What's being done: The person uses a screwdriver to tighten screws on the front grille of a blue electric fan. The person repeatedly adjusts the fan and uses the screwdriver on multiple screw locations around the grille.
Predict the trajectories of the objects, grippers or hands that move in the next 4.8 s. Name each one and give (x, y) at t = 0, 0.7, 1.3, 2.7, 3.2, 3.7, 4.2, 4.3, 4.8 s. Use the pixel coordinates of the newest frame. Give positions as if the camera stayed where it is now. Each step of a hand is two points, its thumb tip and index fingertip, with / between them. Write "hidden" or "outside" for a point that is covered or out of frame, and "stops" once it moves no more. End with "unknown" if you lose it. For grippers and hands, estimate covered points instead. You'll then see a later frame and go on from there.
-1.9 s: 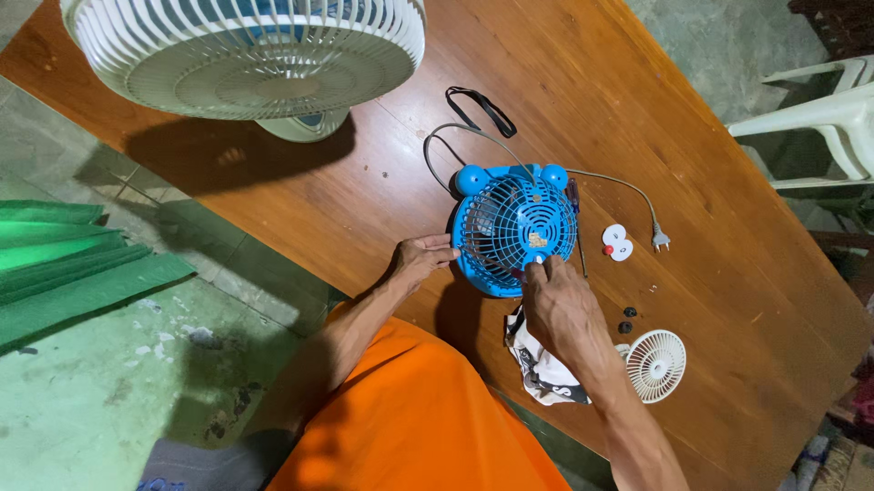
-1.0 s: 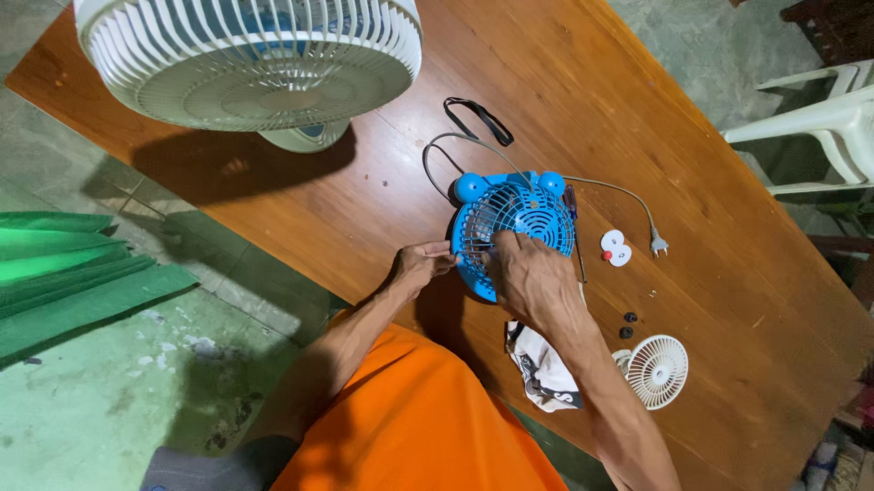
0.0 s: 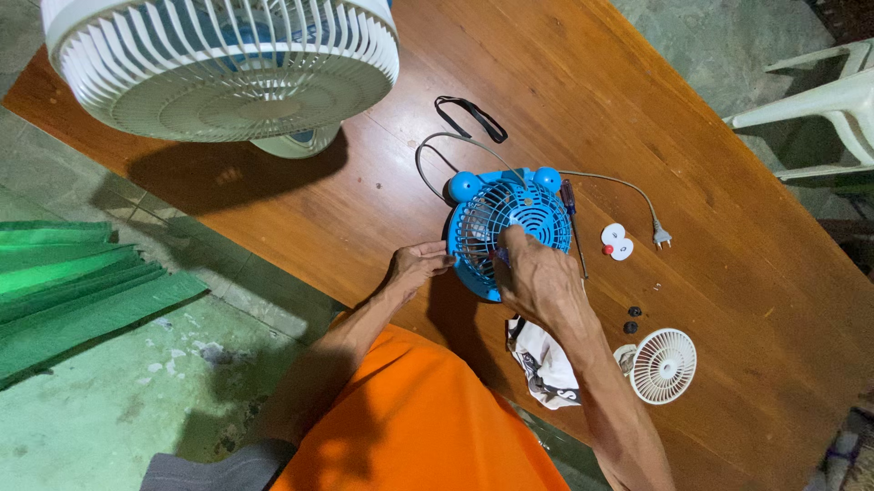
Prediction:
left hand: (450, 260)/(449, 247) (450, 258)/(449, 246) (449, 259)/(449, 247) (449, 260)/(447, 247) (449, 260)/(448, 246) (448, 260)/(447, 245) (449, 252)/(450, 240) (447, 250)/(450, 238) (442, 242)/(446, 229)
right hand: (490, 254)/(517, 248) (491, 250)/(523, 253) (492, 254)/(521, 253) (496, 258)/(521, 261) (498, 265)/(501, 262) (499, 264)/(509, 256) (492, 263)/(509, 262) (491, 263)/(507, 256) (496, 251)/(505, 250)

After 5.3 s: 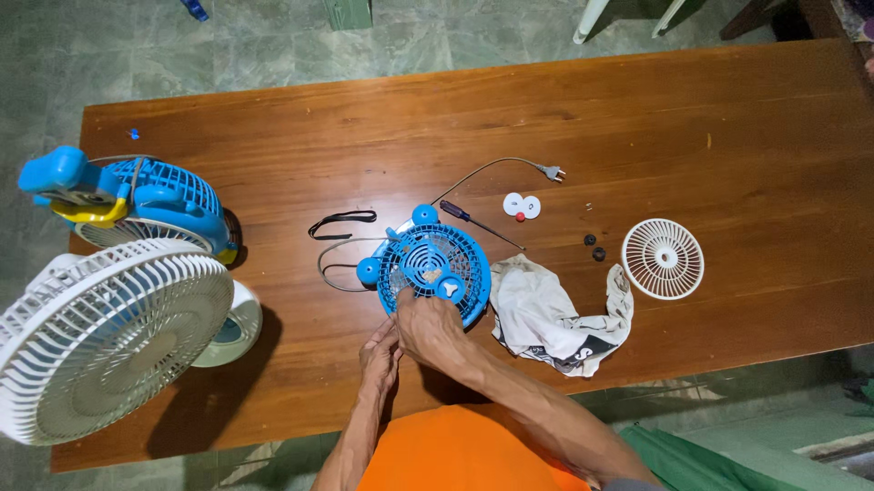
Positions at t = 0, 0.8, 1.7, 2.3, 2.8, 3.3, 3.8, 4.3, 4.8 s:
small blue fan with round ears: (432, 273) (431, 274) (430, 276) (421, 277) (405, 282) (424, 281) stops
screwdriver with purple and red handle: hidden hidden hidden (528, 283) (558, 286) (594, 279) (668, 269) (672, 259) (670, 254)
tiny metal screw: (590, 209) (590, 209) (590, 209) (590, 209) (590, 209) (590, 209) (590, 209) (575, 233) (559, 259)
left hand: (396, 332)/(396, 318) (397, 330)/(396, 321) (397, 332)/(396, 322) (357, 308)/(354, 298) (364, 330)/(374, 326) (472, 322)/(450, 317) (608, 253)/(604, 249) (605, 218)/(599, 216) (604, 221)/(597, 222)
right hand: (400, 321)/(410, 307) (402, 330)/(407, 306) (406, 318)/(414, 309) (543, 287)/(543, 282) (583, 286)/(577, 285) (631, 285)/(626, 284) (705, 285)/(696, 284) (709, 273)/(698, 272) (711, 265)/(699, 265)

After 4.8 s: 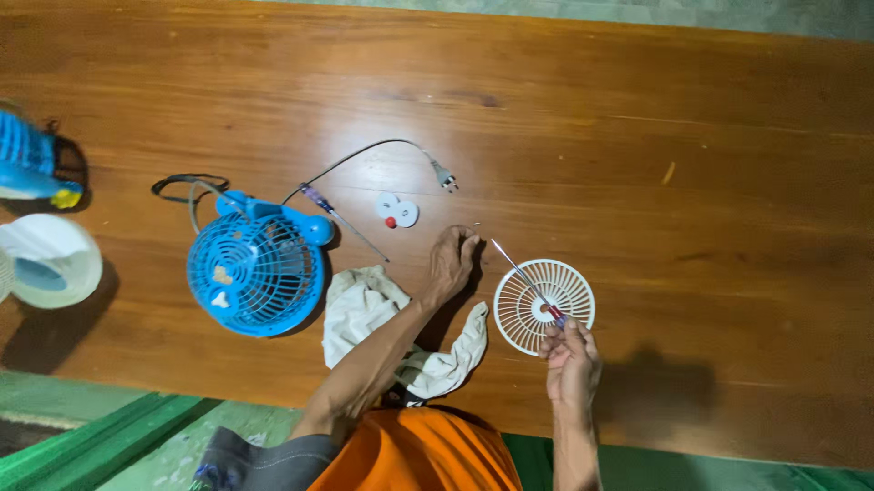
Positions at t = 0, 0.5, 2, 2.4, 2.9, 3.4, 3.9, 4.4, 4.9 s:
screwdriver with purple and red handle: (538, 296) (466, 306) (307, 331) (299, 330) (297, 330) (289, 332) (276, 336) (274, 342) (277, 313)
tiny metal screw: (406, 268) (372, 295) (255, 338) (251, 334) (246, 334) (244, 334) (251, 326) (256, 327) hidden
left hand: (473, 236)/(469, 235) (363, 300)/(367, 295) (230, 339)/(247, 338) (223, 334)/(239, 334) (220, 333)/(237, 332) (219, 334)/(236, 333) (225, 324)/(242, 325) (218, 315)/(256, 318) (257, 344)/(257, 330)
right hand: (573, 325)/(566, 319) (500, 316)/(496, 313) (327, 318)/(332, 321) (317, 320)/(323, 322) (313, 322)/(321, 323) (304, 324)/(311, 323) (288, 346)/(301, 329) (285, 354)/(299, 336) (279, 324)/(299, 303)

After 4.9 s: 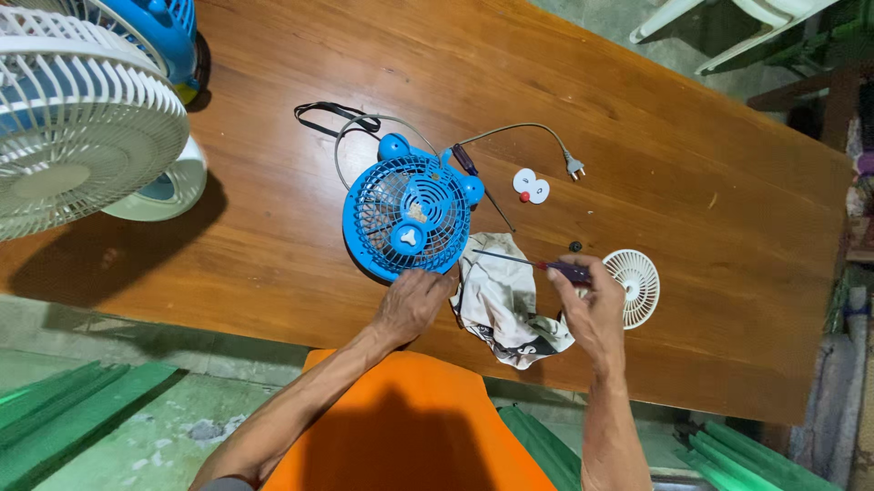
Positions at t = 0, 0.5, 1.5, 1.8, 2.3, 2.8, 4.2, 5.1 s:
screwdriver with purple and red handle: (537, 265) (516, 260) (501, 254) (502, 254) (499, 257) (499, 252) stops
left hand: (444, 294)/(446, 281) (427, 290)/(426, 237) (423, 278)/(428, 239) (423, 279)/(427, 240) (424, 276)/(426, 236) (425, 275)/(427, 235) (428, 271)/(427, 232) (428, 268)/(429, 227)
right hand: (551, 273)/(562, 259) (530, 267)/(540, 256) (489, 251)/(517, 256) (489, 251)/(522, 261) (490, 246)/(509, 242) (490, 253)/(500, 240) (496, 243)/(523, 255) (492, 233)/(517, 240)

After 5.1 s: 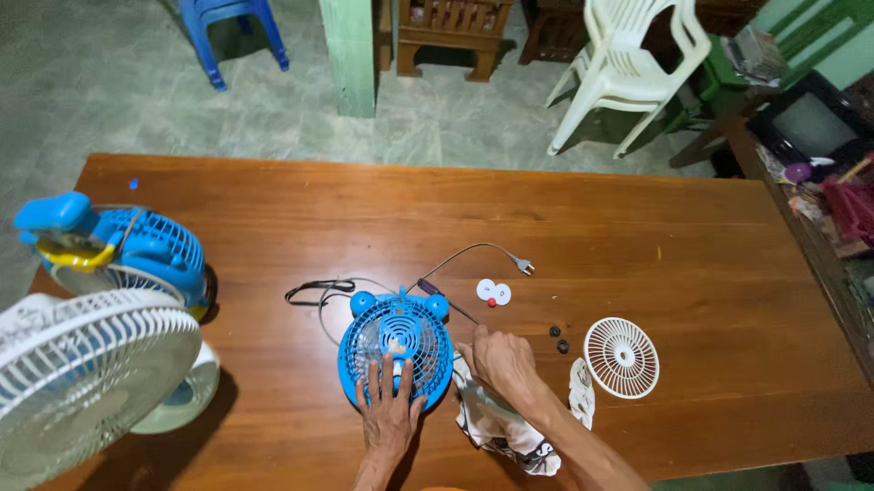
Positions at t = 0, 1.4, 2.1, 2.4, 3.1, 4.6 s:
right hand: (460, 346)/(484, 344) (469, 343)/(487, 337) (479, 345)/(486, 334) (475, 347)/(485, 333) (471, 342)/(486, 355) (477, 361)/(484, 362)

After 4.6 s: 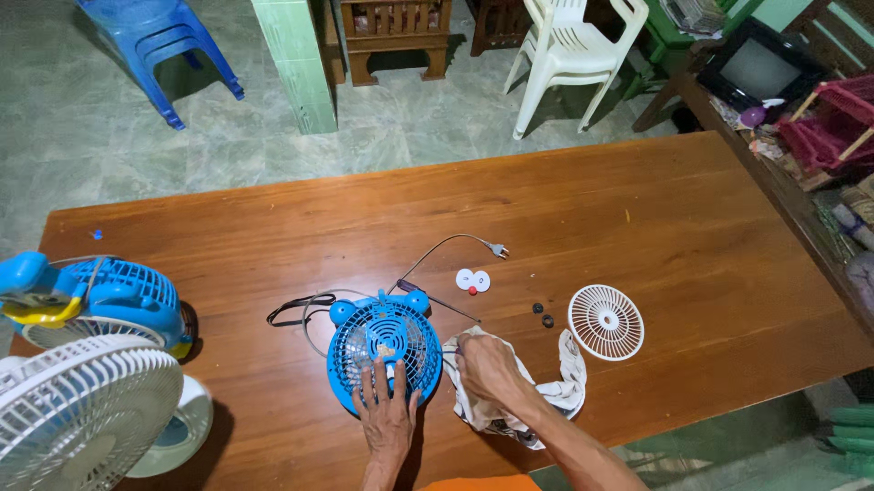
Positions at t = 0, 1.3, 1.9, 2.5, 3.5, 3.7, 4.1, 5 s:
screwdriver with purple and red handle: (459, 353) (593, 343) (610, 319) (608, 318) (519, 364) (488, 373) (456, 383) (439, 379)
tiny metal screw: (533, 276) (533, 276) hidden hidden (414, 393) (382, 408) (349, 403) (352, 403)
left hand: (418, 393)/(398, 364) (523, 341)/(515, 332) (536, 287)/(531, 284) (533, 284)/(528, 284) (407, 402)/(415, 402) (370, 412)/(381, 410) (343, 403)/(356, 402) (345, 404)/(359, 401)
right hand: (460, 353)/(468, 353) (619, 354)/(608, 351) (635, 327)/(622, 326) (631, 324)/(620, 322) (548, 364)/(542, 357) (518, 371)/(513, 361) (483, 379)/(481, 370) (466, 372)/(464, 363)

